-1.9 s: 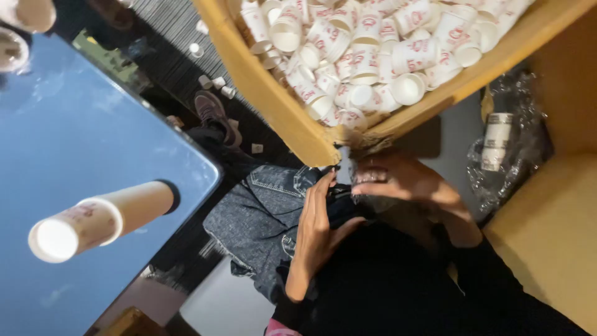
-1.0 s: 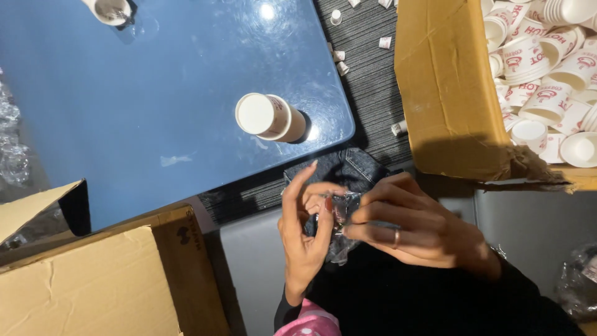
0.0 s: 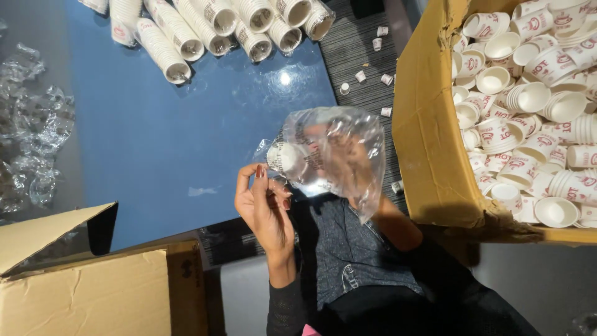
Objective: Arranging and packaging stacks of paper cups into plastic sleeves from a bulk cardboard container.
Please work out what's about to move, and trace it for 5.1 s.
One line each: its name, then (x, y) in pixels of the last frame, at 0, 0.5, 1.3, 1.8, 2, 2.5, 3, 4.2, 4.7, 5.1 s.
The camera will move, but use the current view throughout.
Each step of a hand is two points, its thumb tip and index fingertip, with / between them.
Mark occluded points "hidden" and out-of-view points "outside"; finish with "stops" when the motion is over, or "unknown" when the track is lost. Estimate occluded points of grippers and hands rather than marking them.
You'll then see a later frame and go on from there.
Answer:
tall stack of paper cups: (294, 161) (294, 161) (288, 160) (322, 175) (335, 180) (336, 161) (339, 154) (342, 157) (338, 159) (338, 169)
clear plastic sleeve: (331, 149) (273, 170) (287, 159) (316, 163) (331, 169) (336, 163) (339, 158) (340, 157) (336, 160) (336, 168)
left hand: (260, 172)/(264, 166) (289, 187)/(265, 173) (315, 158)/(278, 131) (325, 170)/(324, 152) (341, 190)/(347, 176) (347, 217)/(357, 210) (350, 226)/(355, 239) (341, 204)/(350, 183) (343, 194)/(346, 184) (347, 228)/(344, 198)
right hand: (328, 157)/(323, 132) (320, 151)/(310, 140) (319, 175)/(315, 153) (328, 204)/(333, 177) (339, 207)/(349, 184) (363, 195)/(357, 174) (360, 184)/(346, 154) (352, 192)/(362, 178) (353, 202)/(361, 191) (347, 206)/(357, 205)

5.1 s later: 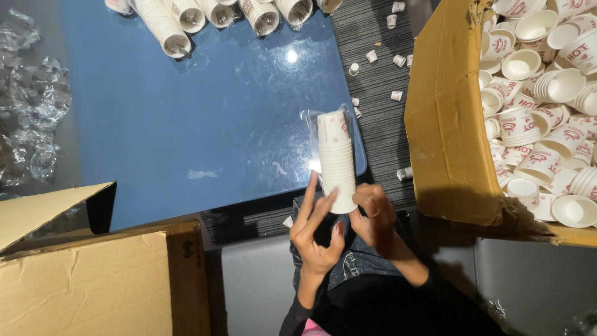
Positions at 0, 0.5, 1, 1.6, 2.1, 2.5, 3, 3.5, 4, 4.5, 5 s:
tall stack of paper cups: (337, 161) (167, 38) outside stops
clear plastic sleeve: (335, 159) (164, 36) outside stops
short stack of paper cups: hidden hidden hidden hidden (523, 142) (580, 85) outside outside outside (336, 160) (328, 154)
short stack of paper cups: hidden hidden hidden hidden hidden hidden (496, 96) (512, 78) (271, 154) (271, 171) (329, 146)
left hand: (344, 222)/(342, 191) (187, 60)/(153, 51) (199, 31)/(174, 17) (536, 136)/(559, 119) (474, 155)/(475, 149) (463, 157)/(475, 144) (503, 123)/(518, 114) (492, 46)/(535, 39) (240, 154)/(270, 141) (283, 169)/(280, 156) (347, 157)/(327, 138)
right hand: (345, 198)/(355, 199) (345, 222)/(352, 214) (362, 266)/(347, 249) (579, 105)/(571, 97) (510, 157)/(512, 132) (575, 90)/outside outside outside outside (325, 173)/(329, 144) (350, 189)/(360, 134)

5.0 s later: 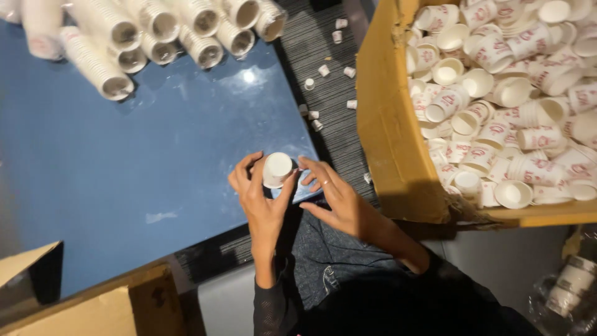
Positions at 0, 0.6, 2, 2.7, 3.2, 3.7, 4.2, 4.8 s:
short stack of paper cups: (278, 175) (273, 161) stops
bunch of printed paper cups: hidden (477, 91) (500, 103) (510, 169) (357, 231) (343, 212) (366, 205) (300, 173)
printed paper cup: hidden hidden (459, 123) (269, 166) (266, 156) (261, 158) hidden hidden
printed paper cup: hidden hidden hidden hidden (336, 232) (325, 212) (264, 153) (279, 159)
left hand: (297, 176)/(276, 159) (297, 167)/(263, 147) (473, 140)/(439, 81) (289, 175)/(258, 160) (285, 160)/(259, 147) (336, 233)/(306, 202) (277, 165)/(249, 143) (291, 172)/(270, 151)
right hand: (303, 208)/(304, 154) (478, 116)/(476, 105) (474, 132)/(484, 84) (466, 202)/(475, 159) (348, 247)/(369, 198) (337, 224)/(354, 188) (353, 214)/(387, 178) (296, 183)/(311, 142)

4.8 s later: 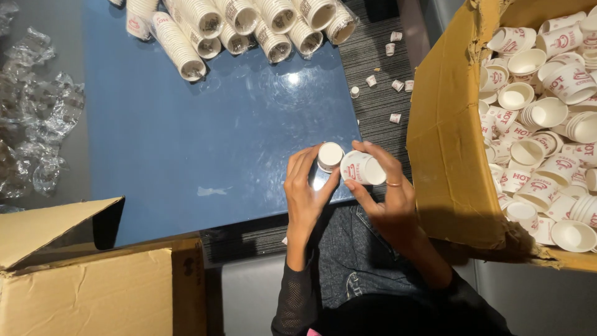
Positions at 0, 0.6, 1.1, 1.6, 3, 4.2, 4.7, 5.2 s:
bunch of printed paper cups: (362, 169) (329, 153) (321, 146) hidden hidden hidden hidden hidden
short stack of paper cups: hidden hidden hidden (548, 97) hidden (321, 152) hidden hidden
left hand: (339, 170)/(322, 147) (337, 173)/(316, 149) (310, 197)/(287, 185) (393, 186)/(397, 181) (339, 165)/(320, 128) (339, 171)/(290, 125) (447, 197)/(442, 187) (485, 155)/(493, 157)
right hand: (349, 180)/(373, 142) (326, 174)/(326, 138) (533, 147)/(517, 118) (563, 120)/(574, 78) unknown

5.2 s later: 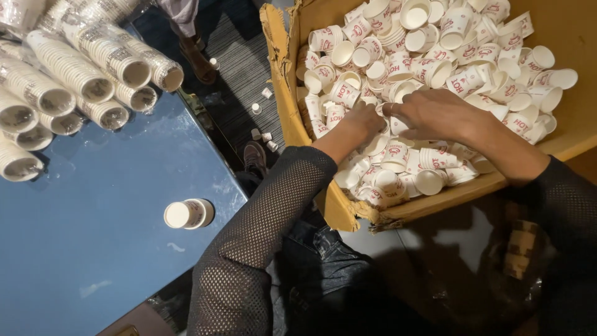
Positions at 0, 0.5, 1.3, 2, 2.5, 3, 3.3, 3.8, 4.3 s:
few nested paper cups: (375, 140) (385, 119) (153, 245) (177, 231) hidden hidden hidden hidden hidden
few nested paper cups: (401, 117) (408, 103) (441, 64) (191, 244) (172, 225) (166, 224) hidden hidden hidden
left hand: (370, 131)/(378, 128) (368, 125)/(369, 116) (166, 259)/(141, 230) (199, 246)/(185, 221) (200, 237)/(183, 210) (205, 239)/(168, 199) (172, 240)/(158, 199) (132, 269)/(124, 229) (331, 165)/(319, 134)
right hand: (399, 140)/(396, 115) (403, 117)/(411, 87) (454, 99)/(452, 95) (196, 268)/(183, 244) (202, 260)/(171, 235) (470, 26)/(472, 32) (435, 43)/(439, 36) (374, 99)/(365, 86) (353, 132)/(342, 92)

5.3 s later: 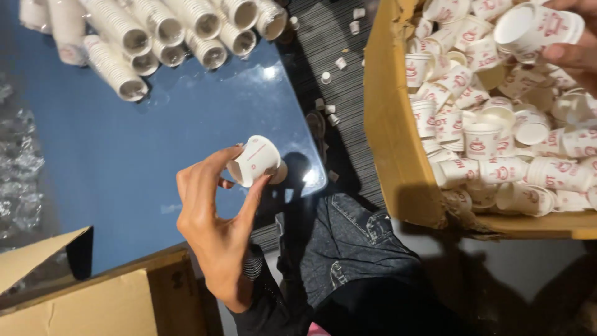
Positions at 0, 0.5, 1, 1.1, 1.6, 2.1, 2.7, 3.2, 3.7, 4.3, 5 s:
few nested paper cups: (536, 30) (402, 95) (261, 163) (254, 163) (252, 163) hidden hidden hidden hidden hidden hidden
bunch of printed paper cups: hidden hidden hidden hidden hidden hidden hidden (481, 76) (492, 62) (463, 99) (286, 131)
printed paper cup: hidden hidden hidden hidden hidden hidden hidden hidden (462, 67) (375, 151) (218, 184)
left hand: (270, 176)/(241, 152) (269, 174)/(253, 141) (271, 175)/(252, 148) (272, 177)/(255, 149) (280, 176)/(258, 148) (268, 223)/(257, 219) (425, 95)/(424, 75) (439, 92)/(454, 53) (461, 91)/(470, 40) (396, 175)/(372, 109) (236, 194)/(204, 159)

